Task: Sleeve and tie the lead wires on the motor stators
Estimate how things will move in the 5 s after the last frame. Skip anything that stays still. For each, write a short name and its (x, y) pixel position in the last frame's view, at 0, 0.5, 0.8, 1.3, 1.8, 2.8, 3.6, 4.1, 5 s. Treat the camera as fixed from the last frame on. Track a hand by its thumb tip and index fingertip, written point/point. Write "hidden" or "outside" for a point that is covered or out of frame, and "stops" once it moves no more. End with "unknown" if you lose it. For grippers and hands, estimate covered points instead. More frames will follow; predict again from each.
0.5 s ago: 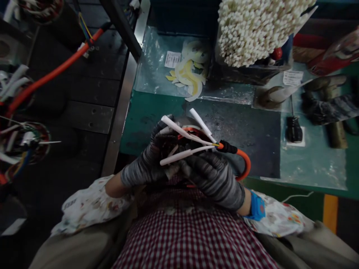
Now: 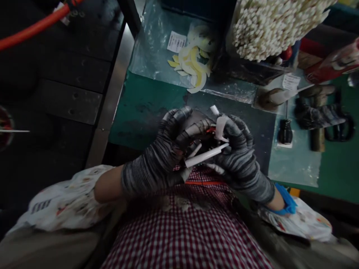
motor stator with orange cable: (201, 138) (201, 139) (212, 135) (216, 131) (182, 116) (183, 118) (184, 118) (181, 118) (181, 119)
green curved circuit board: hidden hidden hidden hidden (173, 125) (184, 131) (191, 131) hidden hidden
white cable tie: hidden hidden hidden hidden hidden hidden hidden (187, 115) (190, 136)
left hand: (196, 170)/(213, 124) (203, 167)/(188, 128) (214, 158)/(221, 123) (214, 155)/(233, 117) (180, 130)/(176, 82) (175, 135)/(181, 131) (190, 139)/(188, 135) (191, 138)/(193, 134) (191, 138)/(190, 133)
right hand: (200, 148)/(212, 117) (202, 156)/(205, 141) (220, 152)/(221, 136) (218, 148)/(217, 133) unknown

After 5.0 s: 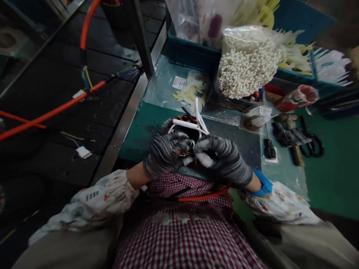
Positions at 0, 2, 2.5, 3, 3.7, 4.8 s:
green curved circuit board: hidden (187, 142) (189, 142) (189, 142) hidden (191, 136)
white cable tie: (192, 152) hidden (199, 127) (200, 125) stops
white cable tie: hidden hidden (191, 162) (187, 161) (183, 159) (182, 152)
left hand: (192, 154)/(192, 149) (181, 152)/(173, 150) (178, 155)/(177, 150) stops
right hand: (196, 154)/(194, 153) (231, 63)/(236, 59) (195, 153)/(199, 137) unknown

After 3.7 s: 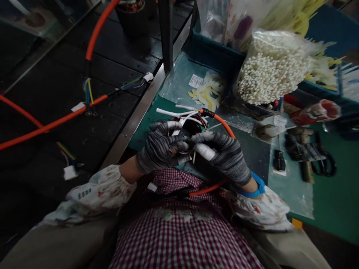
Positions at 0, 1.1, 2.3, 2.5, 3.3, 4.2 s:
motor stator with orange cable: (191, 134) (193, 134) (192, 132) (191, 132) (194, 153) (220, 142)
green curved circuit board: hidden (203, 136) (198, 141) (196, 143) hidden hidden
small white glue bottle: (271, 132) (271, 132) (295, 135) (218, 165) (206, 181) (236, 167)
white cable tie: (194, 157) (193, 150) (183, 150) (182, 155) (199, 191) (228, 181)
left hand: (188, 154)/(185, 147) (186, 153)/(184, 146) (195, 117)/(187, 113) (195, 124)/(189, 114) (181, 170)/(191, 150) (240, 140)/(237, 129)
right hand: (195, 143)/(192, 141) (186, 161)/(186, 156) (281, 133)/(287, 136) (223, 168)/(222, 162) (198, 180)/(194, 173) (227, 162)/(227, 154)

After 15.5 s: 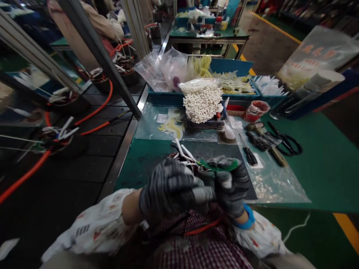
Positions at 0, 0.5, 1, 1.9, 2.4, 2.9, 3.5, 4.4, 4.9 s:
motor stator with orange cable: (182, 170) (182, 170) (182, 170) (182, 170) (180, 171) (179, 171) (177, 167) (184, 183) (188, 183)
green curved circuit board: (220, 167) (195, 180) (193, 187) (194, 189) (214, 170) (196, 173) hidden hidden hidden
yellow curved insulation paper: hidden hidden hidden (177, 127) (193, 174) hidden hidden hidden hidden
left hand: (210, 201)/(217, 197) (171, 135)/(168, 134) (172, 141)/(169, 140) (174, 123)/(172, 121) (177, 176)/(184, 167) (171, 190)/(183, 186) (171, 173)/(180, 148) unknown
right hand: (214, 172)/(214, 167) (185, 200)/(183, 190) (185, 196)/(183, 187) (185, 199)/(184, 189) (221, 171)/(214, 167) (193, 183)/(189, 168) (171, 182)/(169, 174) (195, 196)/(191, 187) (194, 201)/(195, 170)

